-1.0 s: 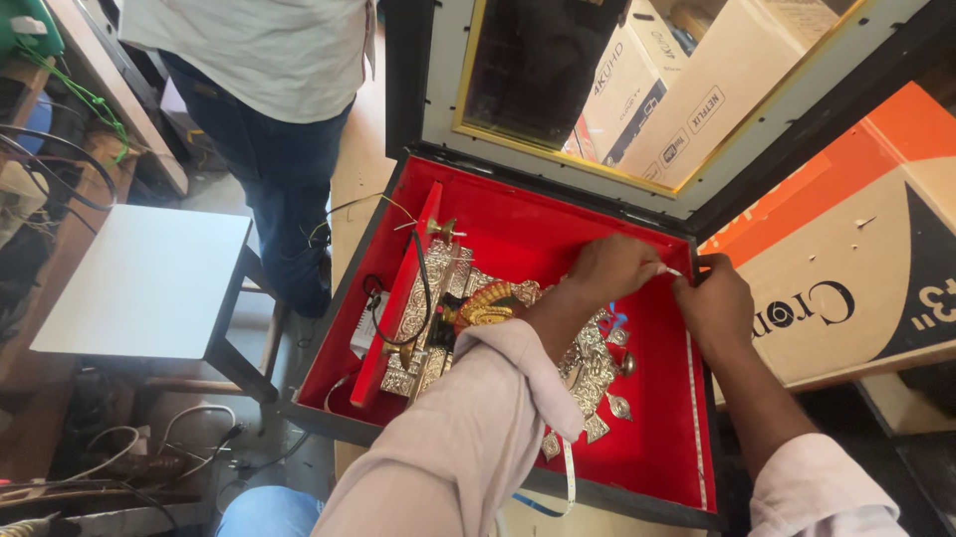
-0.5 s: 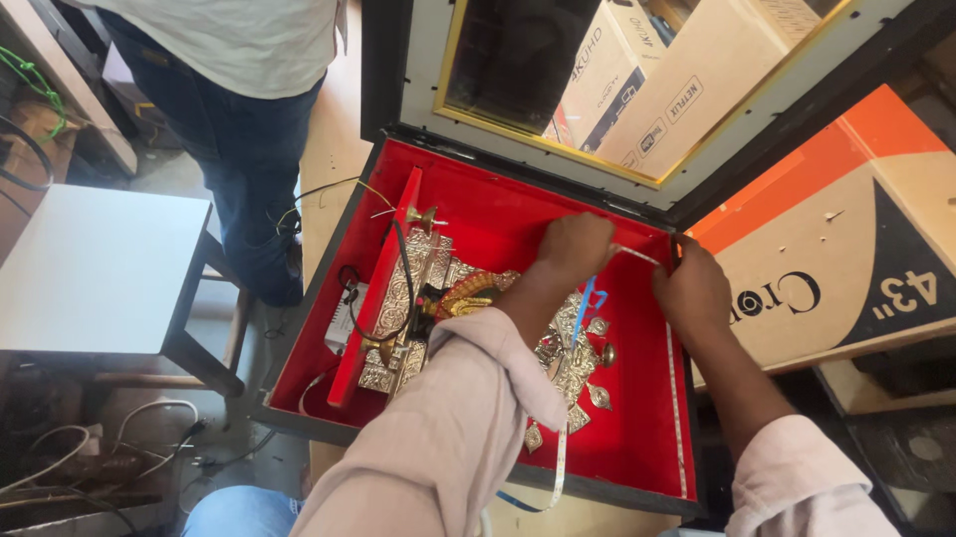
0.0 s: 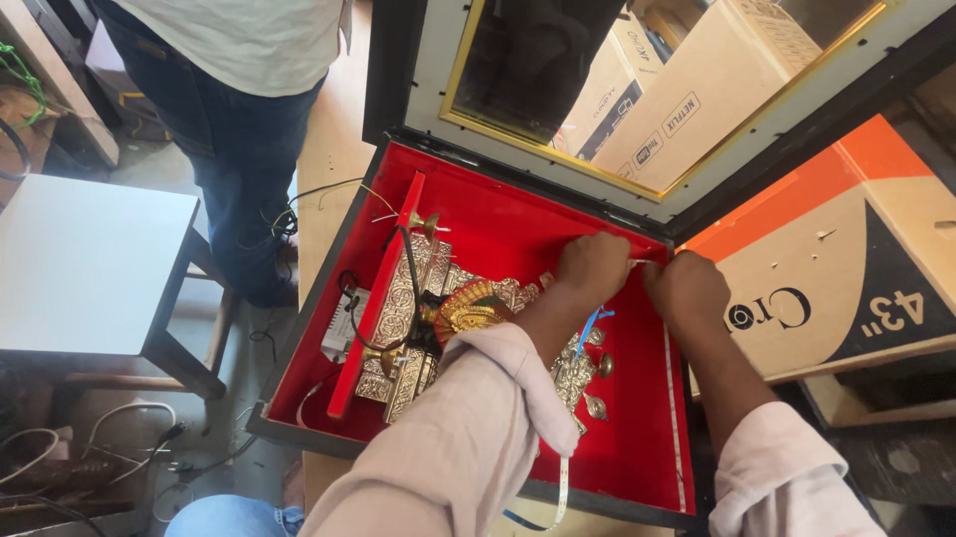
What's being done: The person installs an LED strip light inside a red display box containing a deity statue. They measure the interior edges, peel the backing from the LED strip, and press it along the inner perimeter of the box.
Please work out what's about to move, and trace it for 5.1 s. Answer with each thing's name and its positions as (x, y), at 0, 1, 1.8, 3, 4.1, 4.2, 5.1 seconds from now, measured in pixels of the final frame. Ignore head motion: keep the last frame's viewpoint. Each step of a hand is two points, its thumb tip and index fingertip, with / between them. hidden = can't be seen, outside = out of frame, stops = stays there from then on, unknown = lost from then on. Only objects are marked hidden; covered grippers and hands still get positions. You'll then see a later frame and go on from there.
white LED strip: (641, 261) (641, 256) (643, 250) (618, 245) (625, 251) (625, 250) (615, 255)
blue adhesive backing strip: (589, 327) (596, 326) hidden (556, 294) (554, 305) (554, 303) (519, 248)
left hand: (635, 261)/(619, 258) (623, 265)/(618, 258) (617, 247)/(618, 250) (582, 239)/(574, 232) (598, 253)/(600, 249) (598, 252)/(595, 248) (473, 194)/(467, 193)
right hand: (650, 268)/(674, 277) (650, 250)/(666, 257) (657, 253)/(665, 257) (646, 246)/(664, 248) (649, 251)/(670, 245) (650, 250)/(670, 245) (658, 254)/(674, 249)

